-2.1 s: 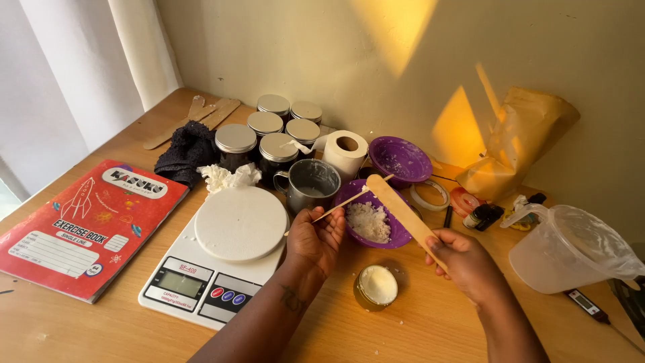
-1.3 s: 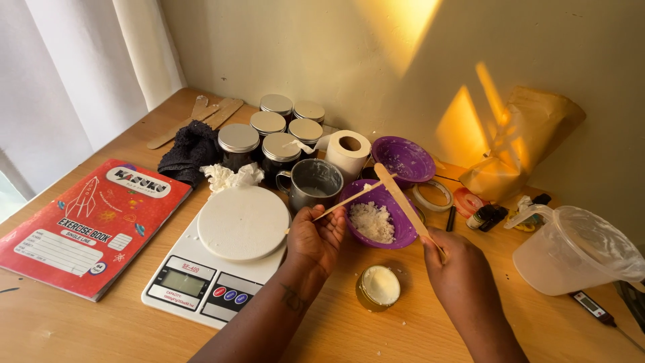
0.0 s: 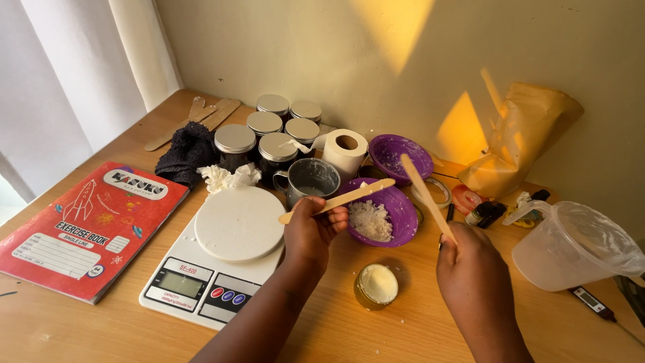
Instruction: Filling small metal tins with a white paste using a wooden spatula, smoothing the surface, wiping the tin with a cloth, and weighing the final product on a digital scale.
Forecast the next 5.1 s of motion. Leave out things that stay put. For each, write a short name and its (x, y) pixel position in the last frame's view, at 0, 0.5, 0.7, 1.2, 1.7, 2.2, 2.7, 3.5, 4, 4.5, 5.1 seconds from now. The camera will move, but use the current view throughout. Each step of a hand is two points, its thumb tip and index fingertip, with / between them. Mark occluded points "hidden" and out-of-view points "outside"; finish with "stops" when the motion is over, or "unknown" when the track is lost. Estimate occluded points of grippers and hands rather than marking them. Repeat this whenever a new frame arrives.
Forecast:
wooden spatula: (338, 201) (339, 200) (340, 204) (351, 209) (361, 214) (337, 201) (340, 203) (347, 214) (362, 228) (367, 229) (351, 216)
wooden spatula: (429, 201) (398, 215) (410, 213) (390, 212) (421, 210) (424, 212) (384, 213) (387, 210) (424, 209) (425, 228) (433, 236)
left hand: (317, 205)/(322, 204) (326, 205)/(329, 206) (328, 206)/(331, 208) (341, 217)/(347, 224) (355, 224)/(351, 202) (348, 200)/(354, 195) (331, 209)/(331, 218) (337, 225)/(338, 237) (351, 238)/(345, 250) (357, 240)/(353, 250) (341, 223)/(343, 235)
right hand: (448, 242)/(448, 245) (450, 258)/(429, 248) (453, 252)/(435, 235) (443, 255)/(419, 240) (460, 253)/(445, 251) (456, 249)/(445, 253) (431, 253)/(411, 229) (436, 255)/(414, 236) (437, 241)/(431, 241) (447, 257)/(434, 232) (459, 259)/(439, 247)

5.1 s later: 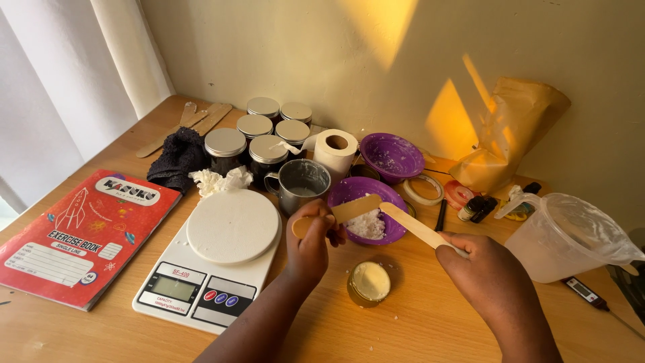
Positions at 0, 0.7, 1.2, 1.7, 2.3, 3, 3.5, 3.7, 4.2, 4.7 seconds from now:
wooden spatula: (421, 230) (434, 188) (485, 213) (466, 255) (445, 264) (421, 269) (415, 265) (414, 265) (415, 258) (414, 256)
small open jar of white paste: (369, 283) (369, 283) (369, 283) (371, 284) (380, 291) stops
left hand: (330, 220)/(333, 232) (342, 213)/(317, 218) (377, 246)/(335, 234) (382, 304)/(370, 265) (388, 324)/(381, 275) (383, 324)/(384, 281) stops
right hand: (447, 252)/(428, 241) (445, 218)/(457, 206) (528, 211)/(529, 220) (516, 228)/(517, 218) (531, 240)/(491, 245) (488, 264)/(458, 261) (478, 249)/(445, 252) (476, 244)/(445, 250) (477, 223)/(448, 234) (473, 208)/(445, 223)

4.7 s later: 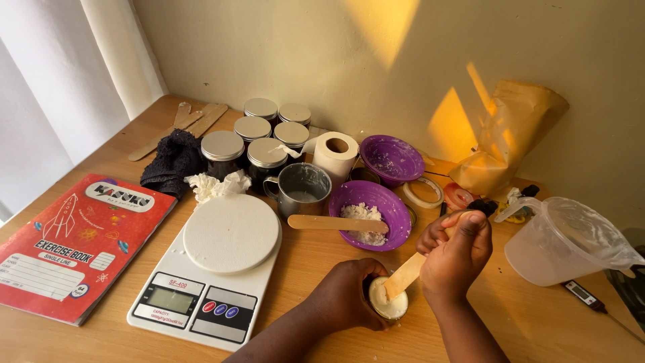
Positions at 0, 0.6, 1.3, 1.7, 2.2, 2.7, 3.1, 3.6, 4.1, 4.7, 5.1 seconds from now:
wooden spatula: (419, 261) (434, 267) (449, 279) (429, 281) (430, 273) (427, 270) (430, 265) (426, 259) (436, 266) (445, 277) (425, 281)
left hand: (388, 332)/(389, 284) (386, 325)/(394, 279) (393, 328)/(393, 277) (390, 327)/(392, 288) (388, 325)/(388, 296) (390, 328)/(392, 292) (388, 330)/(391, 294) (389, 329)/(393, 295) (374, 314)/(396, 253) (396, 333)/(398, 277) (395, 331)/(396, 284)
right hand: (480, 213)/(450, 228) (502, 220)/(470, 237) (539, 269)/(490, 265) (498, 287)/(458, 283) (498, 264)/(461, 263) (493, 254)/(456, 257) (496, 244)/(459, 249) (493, 215)/(459, 231) (508, 224)/(471, 241) (528, 271)/(482, 267) (492, 293)/(455, 287)

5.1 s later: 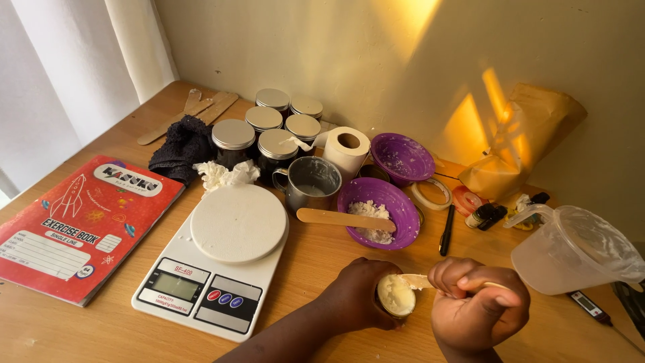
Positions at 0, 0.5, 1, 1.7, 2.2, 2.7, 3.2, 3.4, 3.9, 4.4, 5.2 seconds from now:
wooden spatula: (436, 281) (445, 271) (449, 264) (439, 265) (434, 258) (453, 269) (463, 275) (454, 276) (438, 280) (427, 271) (426, 258)
left hand: (398, 331)/(401, 283) (400, 330)/(404, 285) (399, 330)/(401, 293) (399, 330)/(403, 288) (401, 330)/(409, 284) (398, 319)/(395, 266) (394, 326)/(395, 268) (394, 325)/(396, 268) (391, 327)/(392, 292) (390, 325)/(389, 295) (392, 329)/(394, 295)
right hand: (508, 297)/(466, 289) (526, 269)/(479, 265) (531, 254)/(484, 253) (511, 245)/(469, 249) (503, 214)/(467, 231) (542, 237)/(492, 249) (566, 274)/(507, 268) (547, 267)/(491, 263) (515, 289)/(471, 279) (488, 267)/(449, 268) (486, 225)/(452, 236)

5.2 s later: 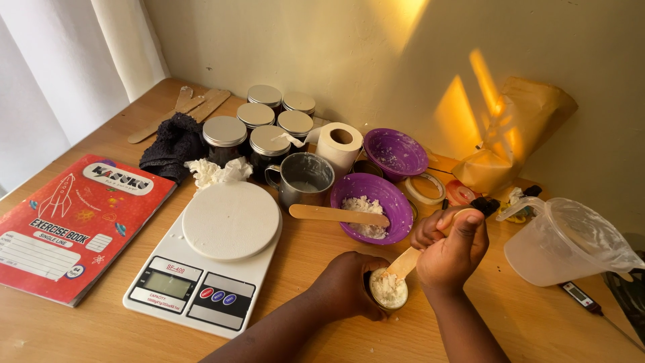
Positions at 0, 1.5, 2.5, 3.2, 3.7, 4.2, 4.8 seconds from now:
wooden spatula: (418, 251) (443, 268) (410, 265) (415, 248) (416, 246) (442, 250) (454, 197)
small open jar of white paste: (387, 290) (389, 287) (389, 290) (389, 289) (388, 290) (390, 289) (381, 177)
left hand: (386, 322)/(388, 289) (392, 322)/(391, 268) (386, 320)/(384, 290) (390, 320)/(390, 290) (393, 318)/(397, 287) (396, 317)/(391, 288) (372, 188)/(390, 162)
right hand: (477, 217)/(444, 229) (531, 265)/(479, 263) (461, 261)/(428, 263) (473, 206)/(441, 222) (474, 193)/(444, 214) (472, 213)/(458, 223) (493, 201)/(472, 192)

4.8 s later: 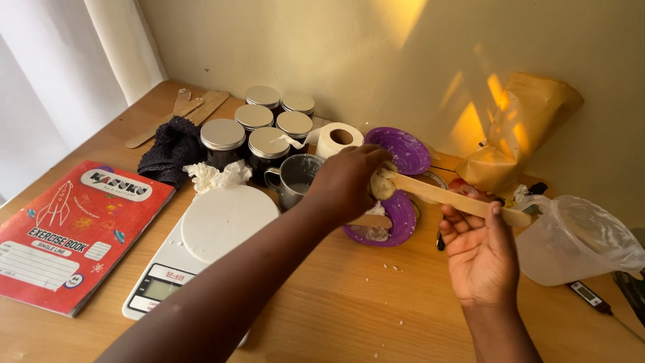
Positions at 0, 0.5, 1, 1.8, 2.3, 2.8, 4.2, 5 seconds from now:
wooden spatula: (369, 221) (369, 221) (369, 221) (369, 221) (369, 221) (369, 221) (331, 218) (347, 223)
wooden spatula: (457, 201) (452, 209) (448, 218) (422, 222) (405, 225) (443, 219) (387, 250) (422, 228)
small open jar of white paste: (381, 182) (382, 177) (382, 181) (374, 177) (369, 164) (363, 157) (375, 311) (375, 311)
left hand: (371, 193)/(390, 166) (358, 180)/(401, 165) (357, 186)/(401, 174) (360, 179)/(385, 167) (350, 177)/(373, 163) (372, 184)/(366, 154) (301, 207)/(334, 228) (325, 213)/(342, 211)
right hand: (497, 206)/(475, 195) (479, 218)/(471, 220) (463, 227)/(462, 226) (433, 232)/(424, 223) (408, 244)/(398, 229) (469, 212)/(455, 217) (395, 267)/(385, 260) (443, 219)/(438, 227)

